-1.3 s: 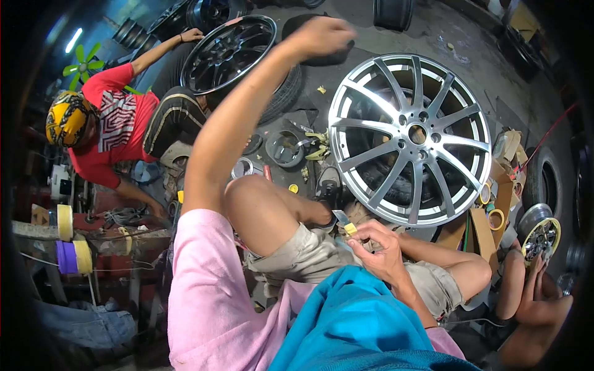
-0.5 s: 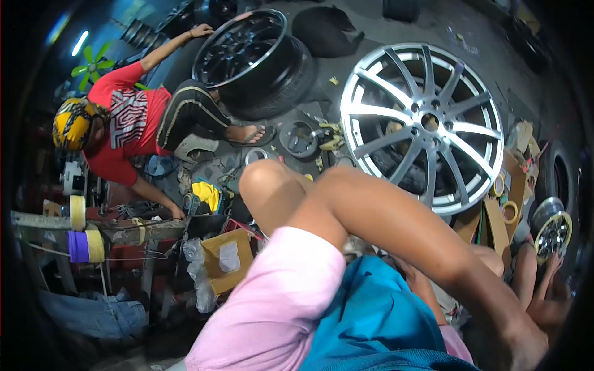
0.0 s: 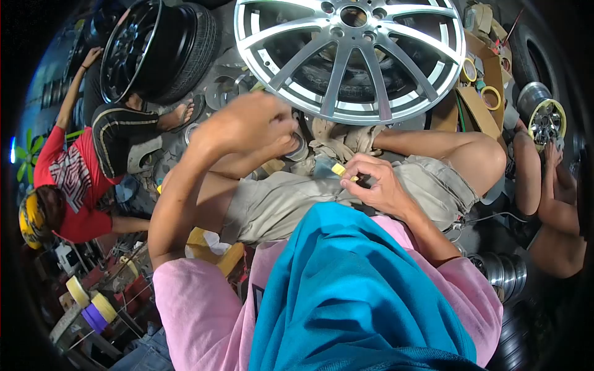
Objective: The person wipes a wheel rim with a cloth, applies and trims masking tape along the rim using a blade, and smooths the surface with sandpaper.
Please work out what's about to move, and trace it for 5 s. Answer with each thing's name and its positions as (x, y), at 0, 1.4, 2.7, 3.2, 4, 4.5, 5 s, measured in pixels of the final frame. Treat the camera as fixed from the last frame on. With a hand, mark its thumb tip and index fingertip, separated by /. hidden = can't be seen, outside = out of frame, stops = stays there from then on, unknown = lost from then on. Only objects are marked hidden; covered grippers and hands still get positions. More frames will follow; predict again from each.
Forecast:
small blade with yellow tape-wrapped handle: (338, 169) (344, 156) (345, 163) (345, 173) hidden hidden hidden
left hand: (289, 124)/(284, 121) (308, 157)/(295, 168) (338, 161)/(335, 163) (338, 163)/(332, 166) (378, 171)/(373, 158) (365, 160)/(359, 155) (362, 159)/(359, 151)
right hand: (346, 185)/(349, 181) (349, 169)/(353, 166) (341, 167)/(347, 163) (344, 174)/(350, 172) (345, 191)/(344, 166) (348, 185)/(351, 164) (351, 176)/(354, 163)

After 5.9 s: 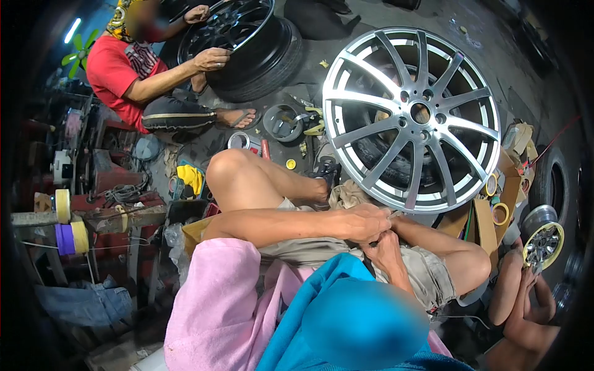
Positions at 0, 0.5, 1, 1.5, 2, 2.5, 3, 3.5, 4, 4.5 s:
left hand: (374, 236)/(378, 229) (369, 233)/(378, 222) (357, 233)/(360, 224) (360, 231)/(362, 224) (360, 232)/(362, 225) (362, 220)/(355, 215) (350, 214)/(357, 203) (353, 238)/(359, 221) (361, 236)/(362, 229) (344, 215)/(343, 211)
right hand: (361, 240)/(368, 234) (363, 240)/(366, 230) (362, 240)/(366, 232) (362, 241)/(366, 233) (363, 240)/(366, 233) (365, 241)/(371, 240) (369, 244)/(373, 242) (371, 252)/(373, 249) (370, 243)/(372, 237) (370, 239)/(368, 236)

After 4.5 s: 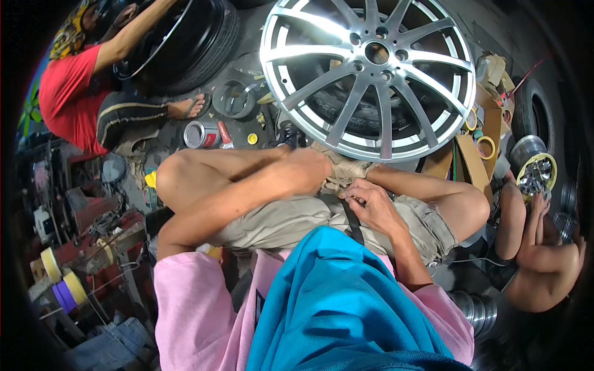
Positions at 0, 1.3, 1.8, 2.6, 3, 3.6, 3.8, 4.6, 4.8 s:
small blade with yellow tape-wrapped handle: hidden (351, 200) (368, 211) (340, 148) (356, 77) (354, 73) (353, 77) (333, 84) (339, 79)
left hand: (314, 180)/(313, 177) (230, 110)/(219, 112) (354, 202)/(340, 179) (324, 133)/(302, 128) (351, 118)/(345, 108) (345, 103)/(347, 91) (341, 109)/(342, 99) (325, 122)/(330, 107) (330, 120)/(335, 105)
right hand: (350, 200)/(346, 197) (345, 203)/(347, 200) (363, 211)/(366, 209) (346, 159)/(347, 158) (359, 86)/(359, 77) (357, 79)/(358, 68) (357, 81)/(357, 73) (339, 93)/(336, 83) (344, 90)/(343, 79)

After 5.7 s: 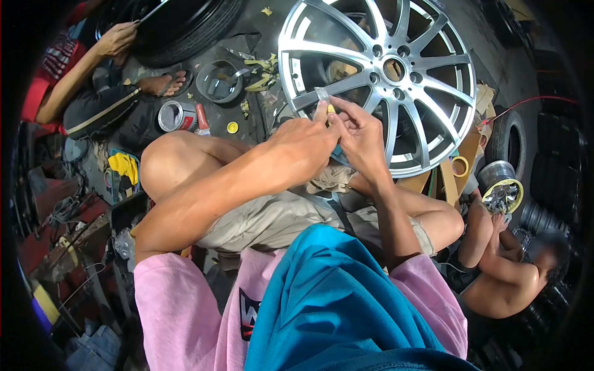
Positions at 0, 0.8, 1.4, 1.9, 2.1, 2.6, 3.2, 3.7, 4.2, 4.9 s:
small blade with yellow tape-wrapped handle: (328, 104) (309, 113) (340, 161) (326, 113) (309, 103) (300, 99) stops
left hand: (320, 155)/(323, 133) (305, 161)/(309, 131) (331, 139)/(316, 131) (260, 77)/(241, 82) (234, 79)/(215, 83) (227, 80)/(210, 83) (229, 82)/(213, 87) (232, 82)/(217, 83) stops
right hand: (329, 117)/(330, 101) (314, 126)/(310, 107) (345, 168)/(341, 148) (333, 118)/(330, 109) (317, 107)/(315, 95) (307, 105)/(305, 93) stops

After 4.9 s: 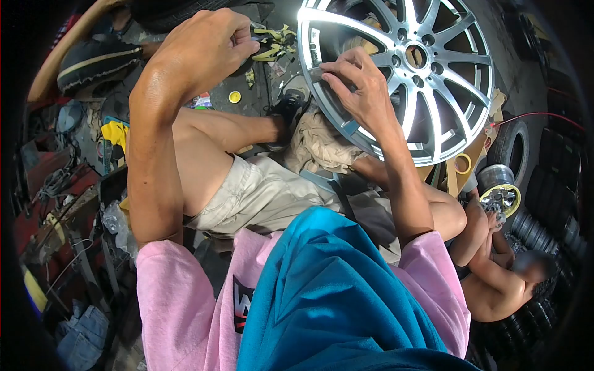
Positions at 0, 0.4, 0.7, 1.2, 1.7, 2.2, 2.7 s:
small blade with yellow tape-wrapped handle: (319, 71) (319, 74) (320, 74) (319, 75) (380, 89) (430, 109) (423, 52)
left hand: (248, 45)/(230, 44) (252, 43)/(234, 41) (253, 44)/(234, 42) (254, 45)/(235, 41) (282, 59)/(269, 55) (345, 102)/(333, 94) (413, 131)/(404, 121)
right hand: (328, 79)/(327, 67) (329, 81)/(325, 70) (329, 80)/(326, 69) (329, 82)/(324, 71) (365, 84)/(365, 70) (431, 117)/(429, 109) (418, 56)/(417, 49)

